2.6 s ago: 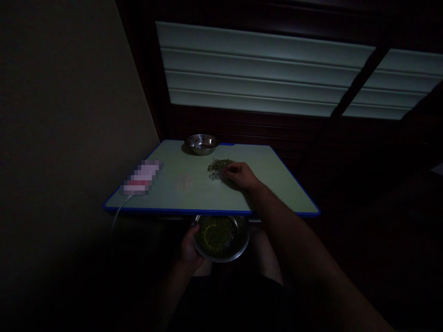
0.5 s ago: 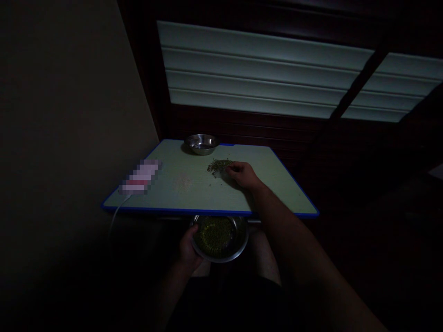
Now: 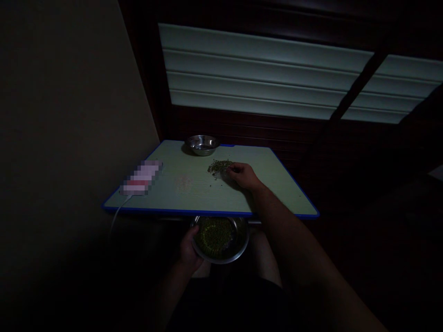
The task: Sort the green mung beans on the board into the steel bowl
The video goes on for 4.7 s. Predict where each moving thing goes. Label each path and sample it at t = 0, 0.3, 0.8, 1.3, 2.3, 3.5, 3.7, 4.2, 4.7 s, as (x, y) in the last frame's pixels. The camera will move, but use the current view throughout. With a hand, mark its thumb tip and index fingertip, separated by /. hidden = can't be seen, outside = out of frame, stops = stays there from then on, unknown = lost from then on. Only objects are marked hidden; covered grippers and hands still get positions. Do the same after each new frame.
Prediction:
clear plastic scraper: (223, 172) (222, 171) (222, 173) (221, 173) (215, 182) (217, 190) (215, 194) (214, 201) (214, 202)
right hand: (226, 171)/(228, 174) (227, 171)/(228, 174) (226, 172)/(228, 175) (225, 171)/(228, 175) (219, 180)/(221, 180) (224, 196)/(227, 192) (222, 199)/(225, 196) (220, 205)/(223, 202) (222, 206)/(224, 203)

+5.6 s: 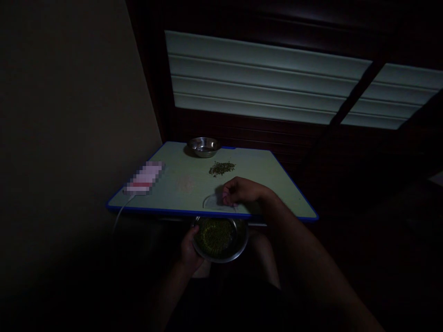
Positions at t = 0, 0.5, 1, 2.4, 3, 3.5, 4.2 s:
clear plastic scraper: (215, 201) (233, 166) (231, 172) (222, 173) (208, 175) (200, 175) (227, 163)
right hand: (226, 204)/(226, 200) (238, 169)/(238, 168) (236, 174)/(236, 174) (227, 176)/(227, 178) (211, 181)/(214, 182) (202, 180)/(204, 182) (230, 166)/(232, 166)

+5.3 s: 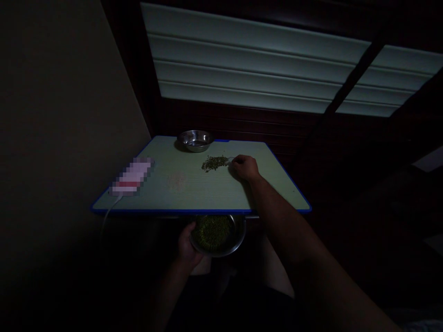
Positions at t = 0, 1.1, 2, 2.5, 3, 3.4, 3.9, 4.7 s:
steel bowl with mung beans: (217, 232) (212, 234) (219, 245) (221, 243) (222, 243) (220, 241) stops
clear plastic scraper: (229, 163) (225, 164) (228, 169) (231, 174) (229, 173) (228, 173) (223, 173) (220, 175)
left hand: (197, 222)/(202, 218) (192, 223)/(199, 218) (197, 238)/(203, 233) (199, 235)/(205, 231) (200, 234)/(207, 229) (198, 234)/(204, 228) stops
right hand: (235, 164)/(232, 163) (229, 163)/(231, 164) (230, 168)/(232, 169) (234, 171)/(232, 172) (233, 172)/(231, 173) (232, 172)/(230, 174) (229, 173)/(227, 174) (225, 177)/(222, 176)

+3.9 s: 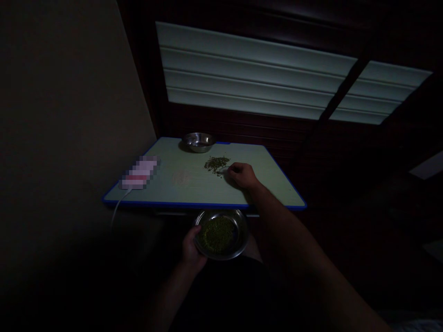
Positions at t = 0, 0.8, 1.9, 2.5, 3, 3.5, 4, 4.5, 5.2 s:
clear plastic scraper: (224, 172) (221, 173) (222, 171) (216, 184) (213, 192) (213, 196) (207, 186) (225, 169) (227, 170)
left hand: (201, 225)/(207, 221) (200, 224)/(205, 219) (199, 223)/(204, 218) (199, 221)/(204, 217) (198, 221)/(203, 215) (196, 220)/(201, 214) (196, 220)/(201, 215) (196, 220)/(200, 214) (204, 224)/(209, 219)
right hand: (230, 171)/(228, 173) (226, 175)/(223, 174) (228, 176)/(226, 172) (221, 184)/(223, 185) (219, 193)/(221, 193) (219, 196)/(220, 195) (211, 185)/(216, 186) (230, 169)/(229, 169) (233, 170)/(229, 169)

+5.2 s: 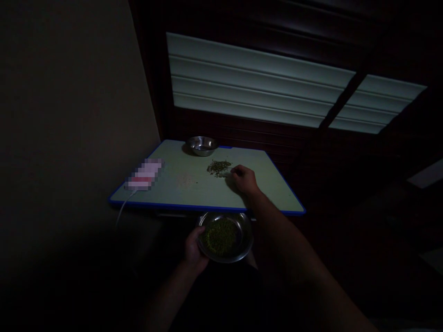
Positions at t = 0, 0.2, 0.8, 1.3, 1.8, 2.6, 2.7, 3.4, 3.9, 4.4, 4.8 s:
left hand: (205, 226)/(210, 222) (208, 226)/(214, 222) (209, 223)/(214, 220) (207, 224)/(213, 220) (210, 224)/(217, 220) (211, 220)/(217, 216) stops

